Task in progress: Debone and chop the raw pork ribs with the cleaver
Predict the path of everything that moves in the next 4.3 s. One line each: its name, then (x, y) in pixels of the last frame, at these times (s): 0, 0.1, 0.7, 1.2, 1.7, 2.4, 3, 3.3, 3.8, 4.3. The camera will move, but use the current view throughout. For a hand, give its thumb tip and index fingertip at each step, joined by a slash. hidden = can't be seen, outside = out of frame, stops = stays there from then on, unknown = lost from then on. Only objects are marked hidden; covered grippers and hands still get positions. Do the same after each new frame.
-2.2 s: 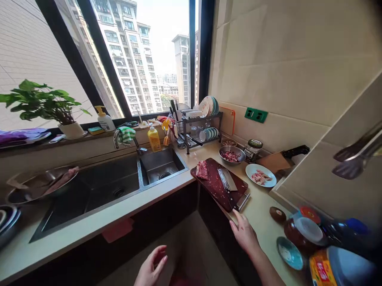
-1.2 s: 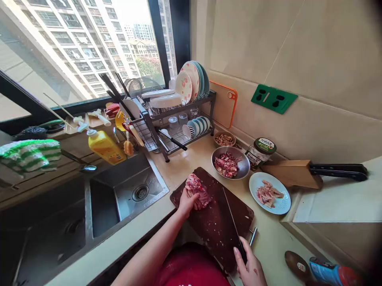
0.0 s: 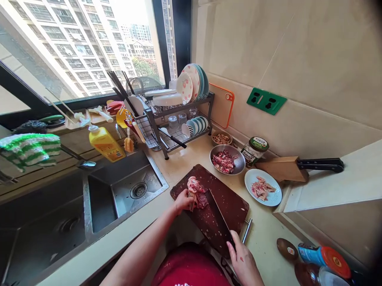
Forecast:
cleaver with black handle: (220, 217) (220, 218) (229, 221) (232, 219) (235, 219) (221, 205) (209, 191) (201, 188) (196, 181) (211, 187)
large piece of raw pork ribs: (197, 193) (197, 194) (200, 194) (207, 198) (202, 198) (197, 184) (205, 182) (199, 181) (198, 182) (197, 194)
left hand: (197, 200)/(194, 194) (197, 200)/(194, 194) (195, 184)/(194, 182) (205, 190)/(203, 189) (215, 208)/(216, 206) (190, 181)/(192, 182) (189, 185)/(190, 185) (186, 186)/(187, 187) (189, 186)/(190, 188) (195, 208)/(197, 211)
right hand: (230, 243)/(228, 232) (230, 244)/(228, 233) (235, 246)/(233, 237) (237, 244)/(236, 237) (238, 245)/(237, 238) unknown

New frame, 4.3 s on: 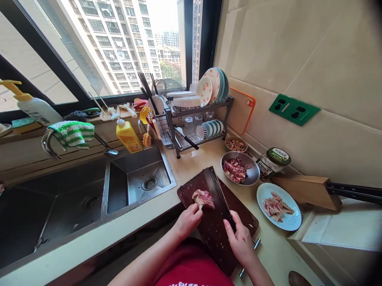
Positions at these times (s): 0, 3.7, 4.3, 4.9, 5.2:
cleaver with black handle: (218, 195) (221, 210) (214, 229) (221, 235) (227, 226)
large piece of raw pork ribs: (204, 199) (204, 202) (204, 204) stops
right hand: (226, 220)/(224, 211) (228, 244)/(229, 237) (228, 268)/(230, 259) (230, 271)/(230, 263) (219, 262)/(223, 256)

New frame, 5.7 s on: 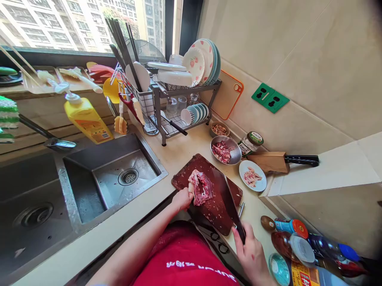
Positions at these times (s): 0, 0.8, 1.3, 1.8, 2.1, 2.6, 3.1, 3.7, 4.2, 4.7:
cleaver with black handle: (228, 202) (199, 180) (208, 198) (216, 209) (225, 210) (237, 217) (243, 207) (241, 184) (228, 192) (238, 180)
large piece of raw pork ribs: (201, 187) (197, 187) (195, 185) (193, 180) (191, 177) (194, 179) stops
smaller dark red piece of pork: hidden hidden hidden (205, 178) (205, 178) (217, 185) (220, 188) (222, 185) (216, 186) (220, 186)
right hand: (231, 229)/(231, 224) (206, 197)/(208, 196) (217, 217)/(219, 214) (224, 236)/(224, 236) (233, 234)/(233, 233) (246, 240)/(242, 239) (250, 223)/(245, 220) (247, 209)/(245, 201) (235, 212)/(233, 209) (240, 201)/(239, 199)

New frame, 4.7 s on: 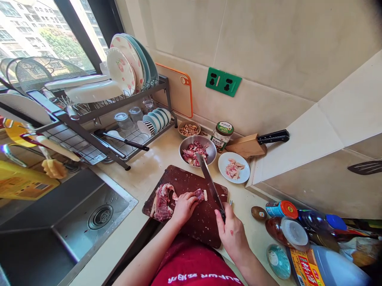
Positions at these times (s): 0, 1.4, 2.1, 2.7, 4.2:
cleaver with black handle: (211, 184) (214, 207) (201, 183) (197, 202) hidden
smaller dark red piece of pork: (196, 195) (191, 194) (189, 195) (188, 198) (185, 205)
pale strip of pork fat: (205, 195) (205, 195) (205, 195) (205, 195) (227, 198)
left hand: (197, 201)/(199, 199) (191, 199)/(192, 195) (190, 202)/(191, 198) (191, 199)/(193, 193) (210, 194)/(212, 192)
right hand: (215, 210)/(215, 207) (220, 232)/(220, 227) (207, 212)/(207, 201) (207, 223)/(207, 221) unknown

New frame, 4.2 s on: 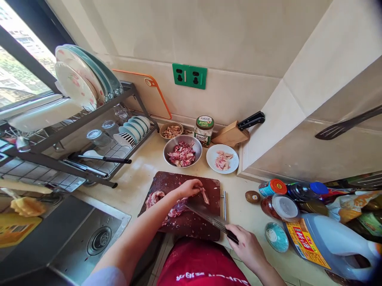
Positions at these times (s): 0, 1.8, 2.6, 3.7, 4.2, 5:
cleaver with black handle: hidden hidden (211, 198) (184, 201) (207, 208) (241, 217)
smaller dark red piece of pork: (178, 209) (180, 213) (191, 213) (196, 216) (193, 217) (198, 219)
left hand: (201, 192)/(203, 189) (197, 215)/(199, 210) (185, 206)/(184, 202) (189, 212)/(192, 204) (180, 203)/(182, 197) (201, 212)/(208, 198)

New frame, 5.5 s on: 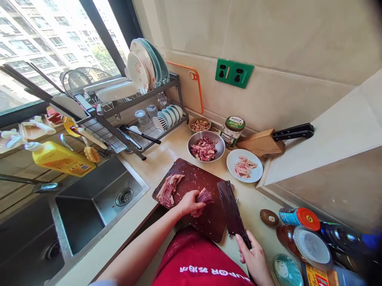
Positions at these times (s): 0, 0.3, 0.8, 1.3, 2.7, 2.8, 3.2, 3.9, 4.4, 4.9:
cleaver with black handle: (232, 210) (226, 207) (226, 213) (227, 213) (212, 204) (212, 203) (210, 199) (212, 201) (210, 199) (197, 188)
left hand: (201, 205)/(199, 200) (203, 203)/(204, 194) (205, 205)/(205, 198) (205, 208)/(207, 205) (196, 202)/(199, 198) (196, 201)/(199, 197) (196, 199)/(201, 196) (196, 198)/(201, 194) (195, 197)/(201, 194) (194, 196)/(199, 191)
right hand: (238, 234)/(236, 234) (234, 229)/(234, 225) (235, 235)/(234, 231) (237, 235)/(235, 233) (230, 218)/(229, 221) (230, 218)/(230, 220) (224, 214)/(223, 215) (222, 213)/(221, 214) (219, 212)/(219, 213) (212, 207)/(213, 208)

